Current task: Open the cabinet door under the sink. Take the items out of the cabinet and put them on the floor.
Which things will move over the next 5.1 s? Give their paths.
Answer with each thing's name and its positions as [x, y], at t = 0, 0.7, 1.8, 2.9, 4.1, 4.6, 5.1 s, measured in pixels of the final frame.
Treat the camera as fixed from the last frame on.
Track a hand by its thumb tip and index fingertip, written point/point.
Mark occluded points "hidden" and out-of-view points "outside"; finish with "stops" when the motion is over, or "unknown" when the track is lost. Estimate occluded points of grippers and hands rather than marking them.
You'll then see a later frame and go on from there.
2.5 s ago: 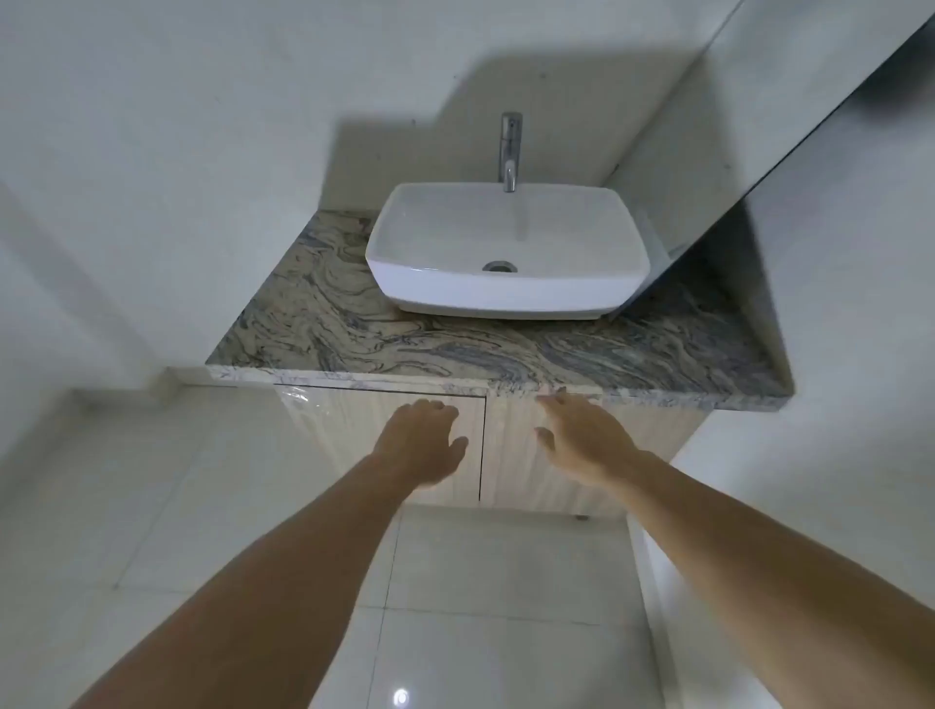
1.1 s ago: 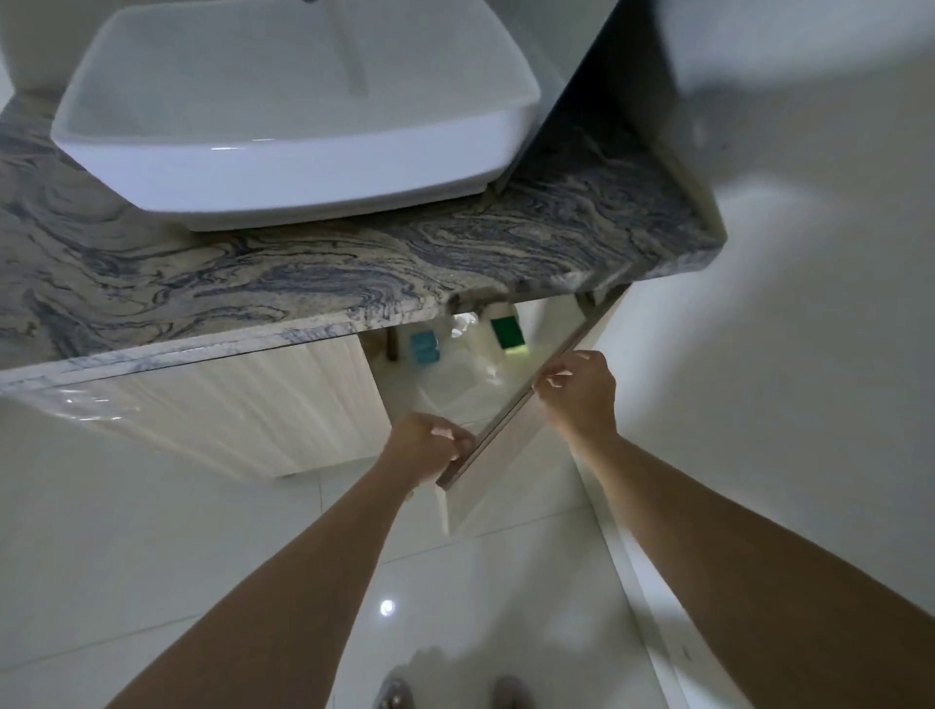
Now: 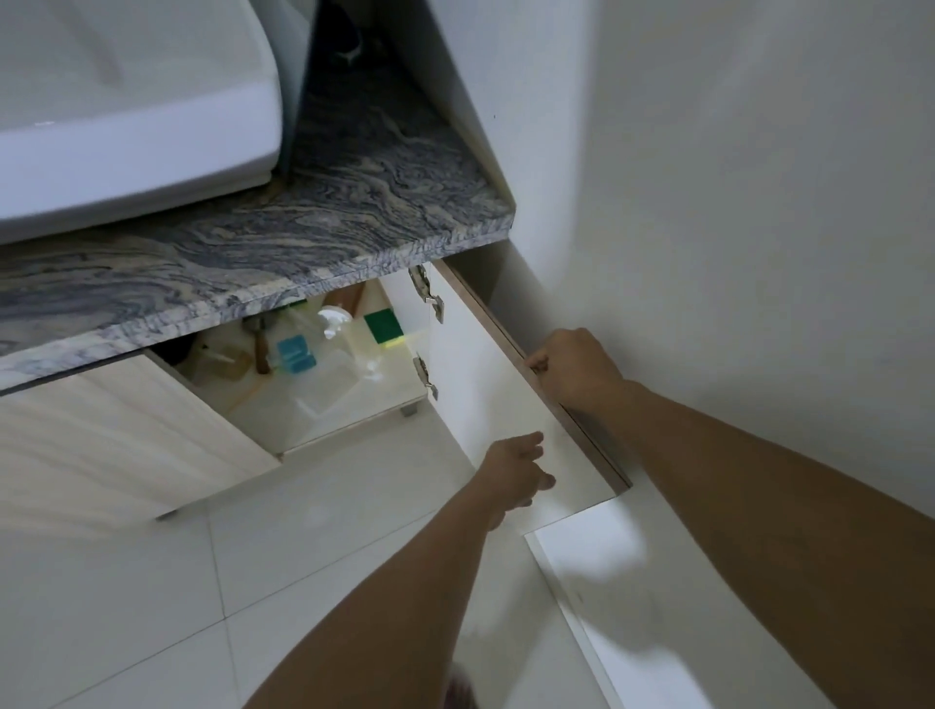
light wood cabinet door: [504, 402] [506, 340] stops
light wood cabinet door: [124, 446] [124, 446] [109, 507] [25, 615] outside stops
left hand: [548, 480]/[538, 437] [175, 389]/[174, 403] outside outside outside [170, 432]/[152, 412] [250, 422]/[235, 397]
right hand: [562, 374]/[539, 378] [265, 379]/[259, 357] [106, 539]/[86, 556] outside [88, 442]/[99, 407] [275, 384]/[281, 359] [317, 380]/[322, 357]

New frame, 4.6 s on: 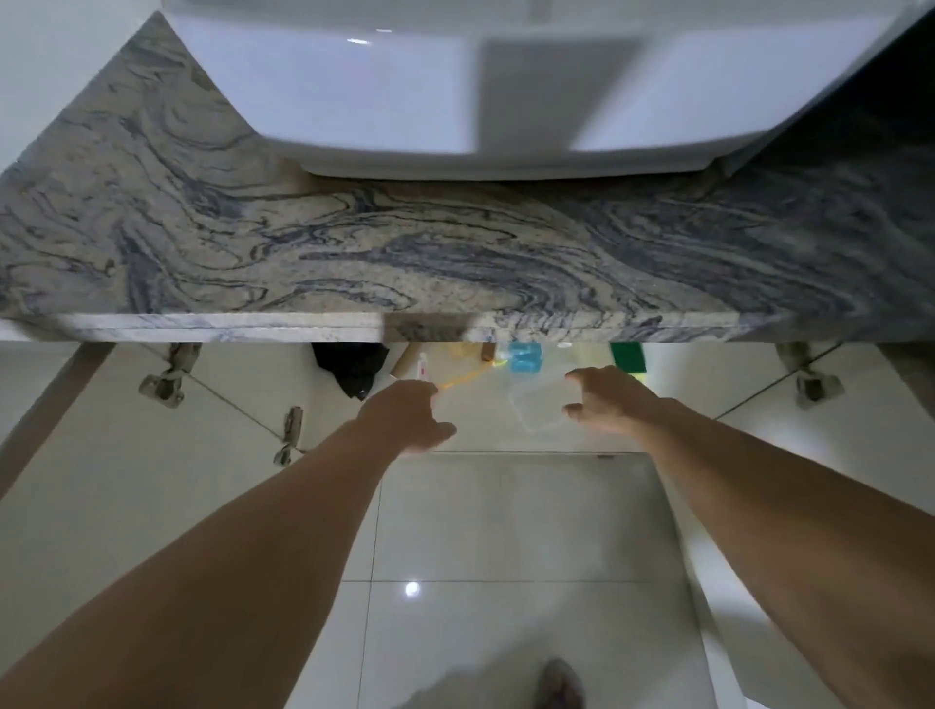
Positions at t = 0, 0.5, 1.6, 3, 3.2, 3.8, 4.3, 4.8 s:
yellow soap pump bottle: [459, 351] [459, 351] [459, 351] [459, 351] [459, 351] [466, 341] [478, 345] [488, 447]
blue soap pump bottle: [524, 357] [524, 357] [524, 357] [524, 357] [524, 357] [525, 351] [530, 355] [536, 465]
left hand: [456, 424]/[435, 390] [485, 419]/[475, 384] [434, 384]/[425, 358] [484, 349]/[480, 336] [496, 356]/[499, 335] [471, 345]/[457, 299] [474, 368]/[467, 332] [480, 472]/[485, 429]
right hand: [564, 406]/[569, 375] [564, 399]/[572, 374] [496, 367]/[502, 361] [534, 343]/[534, 332] [542, 358]/[546, 338] [522, 365]/[512, 329] [524, 368]/[538, 336] [531, 479]/[536, 455]

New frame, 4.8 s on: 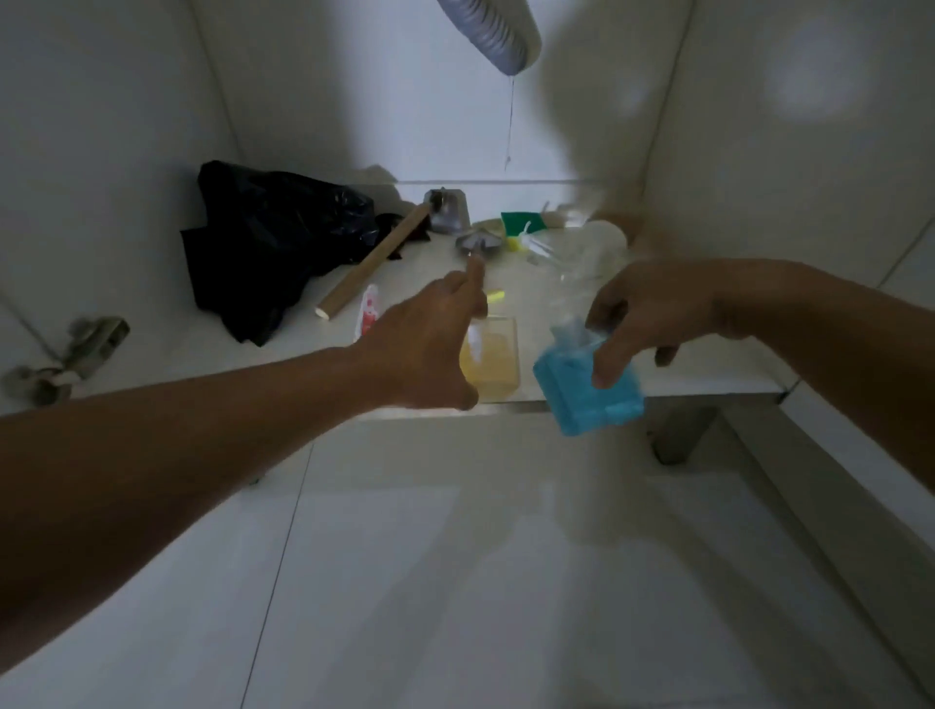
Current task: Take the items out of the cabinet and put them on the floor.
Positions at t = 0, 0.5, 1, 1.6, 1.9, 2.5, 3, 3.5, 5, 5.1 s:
yellow soap pump bottle: [489, 358] [474, 526] [462, 536] stops
blue soap pump bottle: [587, 386] [553, 525] [515, 528] [515, 530] [516, 530] [510, 520] stops
large orange soap pump bottle: [606, 241] [606, 241] [606, 241] [606, 241] [606, 241] [606, 241] [606, 241] [605, 234] [623, 126] [632, 127]
left hand: [477, 395]/[482, 302] [454, 558]/[469, 500] [441, 607]/[455, 519] [429, 619]/[455, 555] [428, 570]/[449, 559] [577, 273]/[563, 261] [600, 230]/[570, 219] [586, 208]/[577, 214] [618, 98]/[630, 75] [643, 111]/[646, 57]
right hand: [591, 378]/[591, 344] [559, 548]/[553, 482] [529, 557]/[521, 492] [524, 565]/[520, 497] [536, 551]/[528, 477] [664, 273]/[656, 267] [669, 214]/[660, 208] [626, 223]/[624, 224] [655, 119]/[647, 77] [672, 115]/[661, 74]

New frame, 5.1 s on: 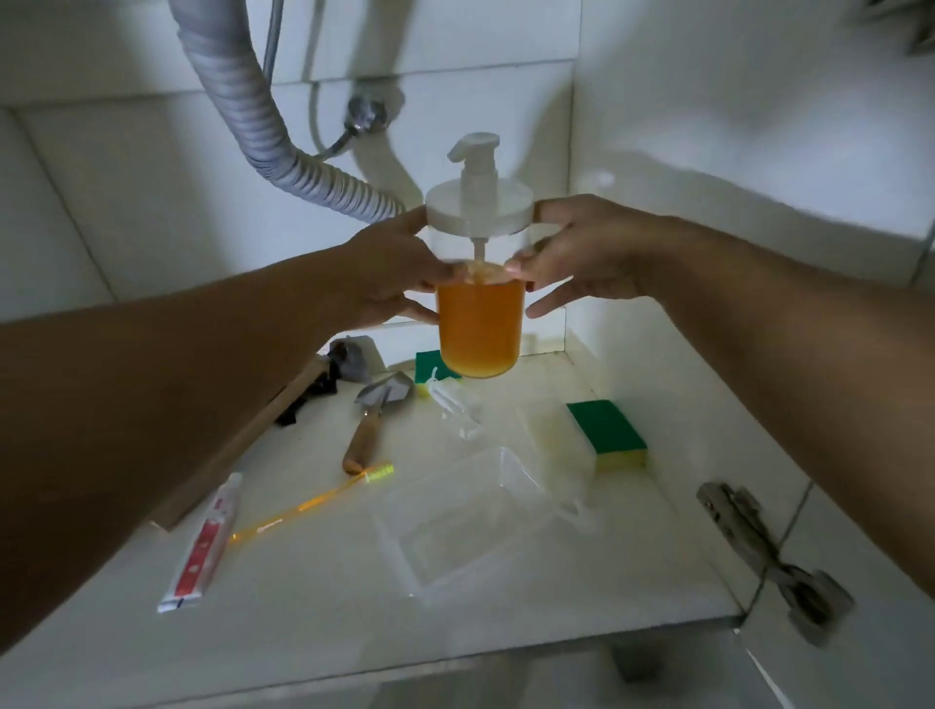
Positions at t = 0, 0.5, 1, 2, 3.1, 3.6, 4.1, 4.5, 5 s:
large orange soap pump bottle: [479, 292] [557, 452] outside outside outside stops
small clear pump bottle: [454, 406] [454, 406] [454, 406] [454, 406] [454, 406] [466, 416] [472, 397] [489, 422] outside
cream square pump bottle: [558, 450] [558, 450] [558, 450] [558, 450] [558, 450] [556, 458] [561, 452] [617, 454] outside
left hand: [467, 287]/[472, 226] [504, 433]/[506, 380] outside outside [442, 411]/[413, 402] [485, 400]/[457, 402] [477, 405]/[465, 385] [504, 439]/[475, 405] outside/[526, 619]
right hand: [504, 287]/[500, 237] [598, 462]/[584, 398] outside outside [518, 437]/[560, 418] [509, 458]/[540, 423] [529, 458]/[564, 428] [580, 464]/[627, 431] outside/[701, 655]

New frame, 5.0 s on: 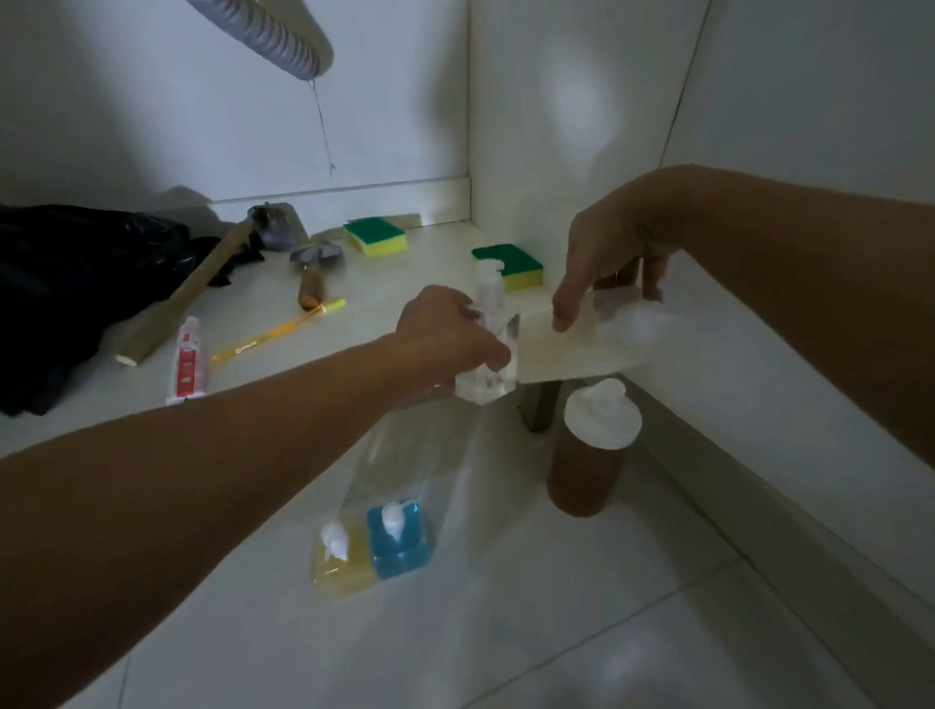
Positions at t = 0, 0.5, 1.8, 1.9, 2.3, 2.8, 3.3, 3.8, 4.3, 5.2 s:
small clear pump bottle: [486, 351] [466, 498] [470, 513] [470, 513] [472, 512] [458, 516] stops
cream square pump bottle: [581, 341] [550, 491] [520, 489] stops
green and yellow sponge: [375, 235] [375, 235] [375, 235] [375, 235] [375, 235] [375, 235] [375, 235] [375, 235] [394, 237] [399, 221]
left hand: [512, 368]/[486, 315] [466, 522]/[456, 491] [466, 533]/[459, 513] [466, 532]/[459, 510] [467, 530]/[460, 497] [469, 473]/[447, 438] [331, 321]/[322, 312] [364, 241]/[368, 220] [413, 220]/[387, 231] [416, 238]/[386, 211]
right hand: [563, 336]/[584, 308] [522, 491]/[542, 453] unknown

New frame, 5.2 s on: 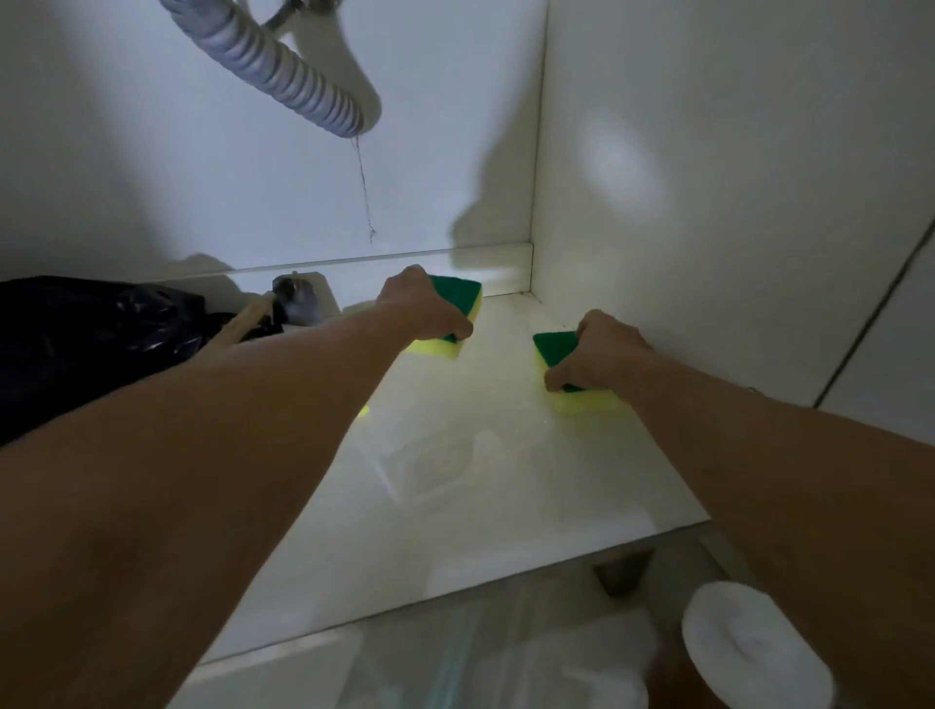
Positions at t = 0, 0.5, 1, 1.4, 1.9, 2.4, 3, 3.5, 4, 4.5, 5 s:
green and yellow sponge: [446, 313] [224, 448] outside outside outside outside outside stops
green and yellow sponge: [573, 370] [407, 386] outside outside outside outside outside stops
small hoe with wooden handle: [245, 322] [245, 322] [245, 322] [245, 322] [245, 322] [245, 322] [245, 322] [245, 322] [245, 322] [251, 339] [219, 309]
small trowel with wooden handle: [335, 362] [335, 362] [335, 362] [335, 362] [335, 362] [335, 362] [335, 362] [335, 362] [335, 362] [333, 366] [325, 343]
left hand: [467, 332]/[429, 294] [254, 492]/[231, 448] outside outside outside outside outside outside/[59, 630] [153, 433]/[147, 415] [199, 376]/[183, 375] [160, 358]/[146, 355]
right hand: [543, 388]/[580, 342] [337, 447]/[382, 376] outside outside outside outside outside [215, 613]/[255, 579] [329, 400]/[336, 400] [309, 361]/[308, 365] [281, 354]/[307, 339]

